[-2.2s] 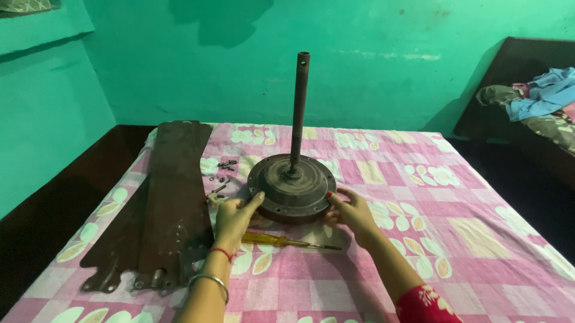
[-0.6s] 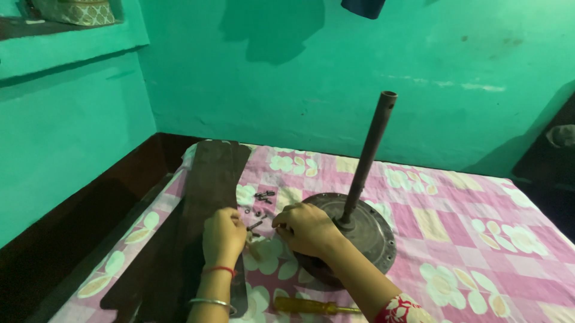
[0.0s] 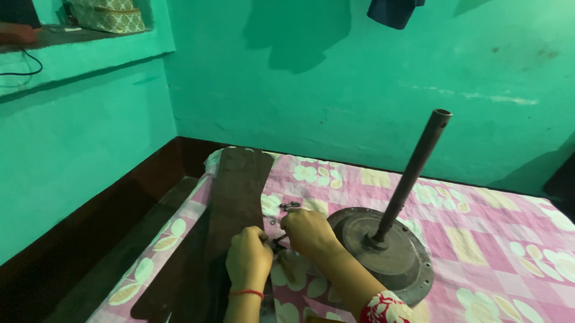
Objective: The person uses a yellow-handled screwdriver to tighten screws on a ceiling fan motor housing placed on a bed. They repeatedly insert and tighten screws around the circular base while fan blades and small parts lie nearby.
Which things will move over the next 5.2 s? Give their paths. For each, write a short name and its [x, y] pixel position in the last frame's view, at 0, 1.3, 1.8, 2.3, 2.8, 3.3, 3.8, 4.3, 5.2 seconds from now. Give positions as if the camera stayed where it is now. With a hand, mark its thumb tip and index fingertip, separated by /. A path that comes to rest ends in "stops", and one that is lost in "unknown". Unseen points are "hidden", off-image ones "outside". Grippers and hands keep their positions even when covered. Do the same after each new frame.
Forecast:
yellow-handled screwdriver: [325, 319] [325, 319] [325, 319] [325, 319] [325, 319] [325, 319] [325, 319] [325, 319] [342, 310]
small dark screw: [279, 239] [281, 219] [384, 271] [392, 284] [393, 285] [395, 285] [395, 286] [394, 287] [386, 292]
left hand: [265, 243]/[265, 238] [284, 224]/[281, 221] [391, 279]/[390, 271] [399, 295]/[401, 287] [400, 296]/[405, 289] [401, 296]/[405, 289] [403, 299]/[405, 293] [402, 302]/[402, 293] outside/[346, 313]
right hand: [293, 231]/[284, 228] [372, 271]/[368, 263] [403, 311]/[398, 300] [412, 302]/[403, 285] [412, 304]/[403, 289] [411, 305]/[402, 289] [410, 304]/[403, 288] [405, 308]/[407, 287] [400, 314]/[397, 296]

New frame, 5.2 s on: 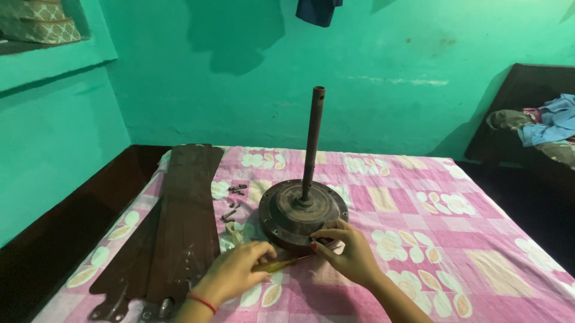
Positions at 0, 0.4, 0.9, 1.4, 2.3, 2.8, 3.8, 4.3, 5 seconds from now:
yellow-handled screwdriver: [282, 264] [280, 272] [265, 240] [285, 205] [326, 184] [332, 176] [326, 171] stops
left hand: [270, 274]/[272, 255] [270, 268]/[269, 247] [256, 235]/[251, 226] [296, 208]/[287, 165] [335, 181]/[332, 141] [342, 165]/[341, 134] [341, 152]/[334, 133] [335, 147]/[332, 122] [337, 156]/[331, 134]

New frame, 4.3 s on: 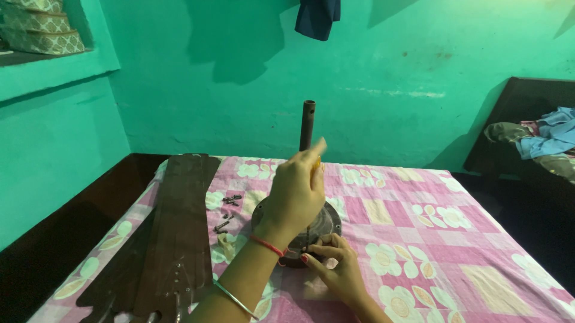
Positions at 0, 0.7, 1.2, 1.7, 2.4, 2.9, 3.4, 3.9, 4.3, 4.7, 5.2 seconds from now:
yellow-handled screwdriver: [314, 187] [313, 184] [317, 187] [320, 185] [325, 184] [316, 195] [252, 226] [254, 244] [250, 263] [263, 270] [252, 258]
left hand: [324, 162]/[322, 137] [327, 171]/[321, 149] [328, 174]/[322, 146] [329, 170]/[327, 144] [331, 181]/[326, 150] [329, 190]/[313, 158] [258, 225]/[255, 227] [246, 241]/[255, 241] [247, 262]/[263, 244] [264, 260]/[270, 251] [256, 255]/[253, 253]
right hand: [306, 259]/[307, 248] [305, 264]/[307, 247] [313, 268]/[309, 249] [317, 267]/[310, 251] [316, 268]/[309, 252] [321, 264]/[312, 248] [325, 259]/[321, 245] [296, 274]/[290, 250] [334, 261]/[332, 247] [320, 274]/[314, 256] [309, 254]/[311, 248]

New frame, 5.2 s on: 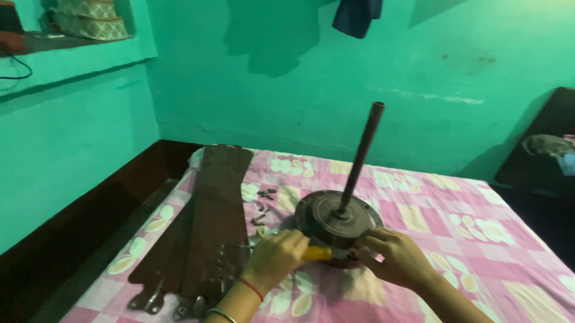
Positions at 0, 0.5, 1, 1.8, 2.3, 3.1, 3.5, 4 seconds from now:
yellow-handled screwdriver: [296, 252] [219, 210] [223, 211] [245, 192] [290, 184] [365, 192] [363, 192] [371, 193]
small dark screw: hidden [249, 219] [244, 210] [298, 200] [347, 244] [348, 249] stops
left hand: [300, 249]/[297, 247] [226, 206]/[224, 207] [232, 207]/[229, 207] [250, 196]/[249, 180] [302, 181]/[291, 162] [380, 195]/[362, 174] [376, 193]/[358, 175] [384, 195]/[366, 177]
right hand: [355, 254]/[356, 248] [273, 218]/[266, 218] [255, 215]/[244, 208] [306, 210]/[303, 200] [351, 251]/[345, 239] [349, 257]/[349, 251] stops

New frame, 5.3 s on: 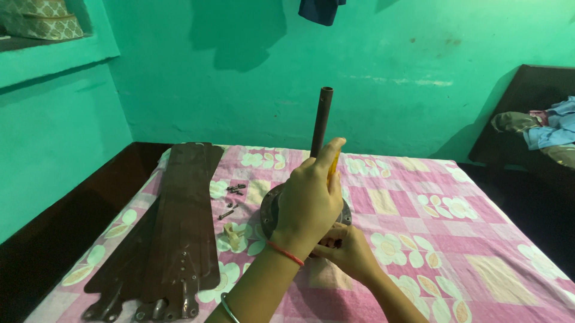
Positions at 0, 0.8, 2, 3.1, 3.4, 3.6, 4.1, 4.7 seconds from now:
yellow-handled screwdriver: [330, 178] [321, 174] [329, 171] [334, 169] [331, 170] [331, 169] [339, 171] [339, 170]
left hand: [338, 172]/[340, 137] [333, 166]/[326, 141] [333, 168]/[334, 134] [345, 169]/[343, 140] [341, 165]/[332, 149] [338, 158]/[334, 138] [346, 168]/[347, 135] [352, 160]/[354, 139]

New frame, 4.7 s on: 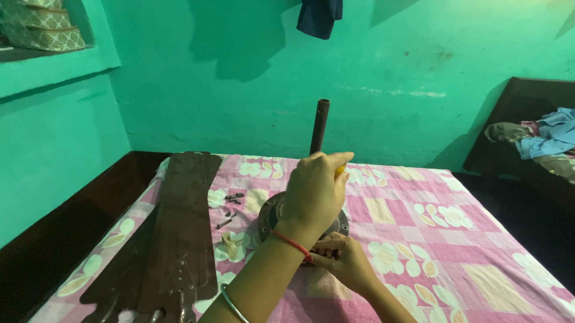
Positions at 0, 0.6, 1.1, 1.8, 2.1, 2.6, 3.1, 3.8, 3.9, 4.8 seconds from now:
ceiling fan motor with downrod: [304, 223] [304, 223] [304, 223] [304, 223] [304, 223] [304, 223] [304, 223] [304, 223] [304, 223] [320, 210]
yellow-handled screwdriver: [336, 179] [337, 178] [340, 181] [229, 218] [208, 254] stops
crumpled beige plastic scrap: [229, 245] [229, 245] [229, 245] [229, 245] [229, 245] [229, 245] [214, 217] [236, 199] [242, 202] [269, 212]
left hand: [348, 169]/[350, 149] [348, 175]/[345, 157] [352, 176]/[353, 156] [235, 173]/[212, 148] [213, 213]/[200, 203] [219, 248]/[237, 229] [210, 231]/[208, 227] [237, 211]/[231, 211] [250, 207]/[245, 207] [279, 221]/[274, 221]
right hand: [309, 257]/[310, 251] [312, 258]/[313, 252] [313, 260]/[311, 251] [325, 265]/[317, 251] [294, 242]/[289, 234] [246, 228]/[242, 224] [240, 218]/[237, 215] [315, 184]/[315, 178] [342, 172]/[338, 169] [324, 141]/[318, 143]

